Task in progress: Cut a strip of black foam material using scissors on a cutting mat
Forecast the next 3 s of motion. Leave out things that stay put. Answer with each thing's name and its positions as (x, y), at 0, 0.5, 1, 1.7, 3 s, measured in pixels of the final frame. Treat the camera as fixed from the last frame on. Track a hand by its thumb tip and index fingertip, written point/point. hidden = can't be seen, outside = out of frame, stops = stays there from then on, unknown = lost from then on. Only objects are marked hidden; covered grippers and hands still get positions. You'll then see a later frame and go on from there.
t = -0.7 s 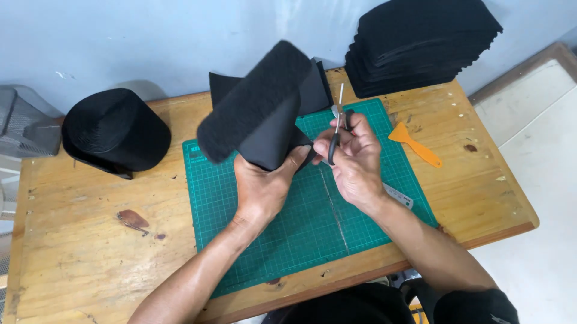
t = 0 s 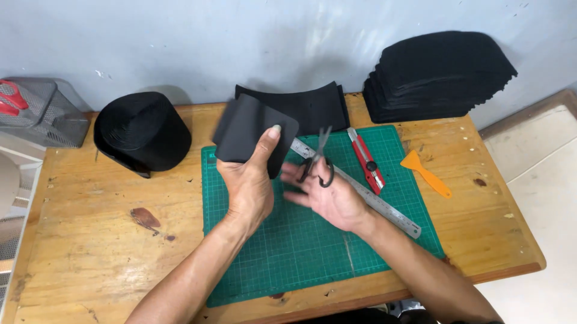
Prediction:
black foam strip: (254, 133) (261, 140) (256, 136) (263, 141) (302, 117)
black-handled scissors: (318, 160) (352, 143) (380, 123) (312, 182) (314, 181)
left hand: (278, 126)/(256, 116) (307, 151)/(286, 136) (299, 141)/(275, 125) (302, 149)/(279, 131) (233, 109)/(239, 119)
right hand: (323, 156)/(295, 173) (329, 158)/(348, 142) (358, 136)/(369, 132) (312, 195)/(311, 194) (370, 133)/(380, 139)

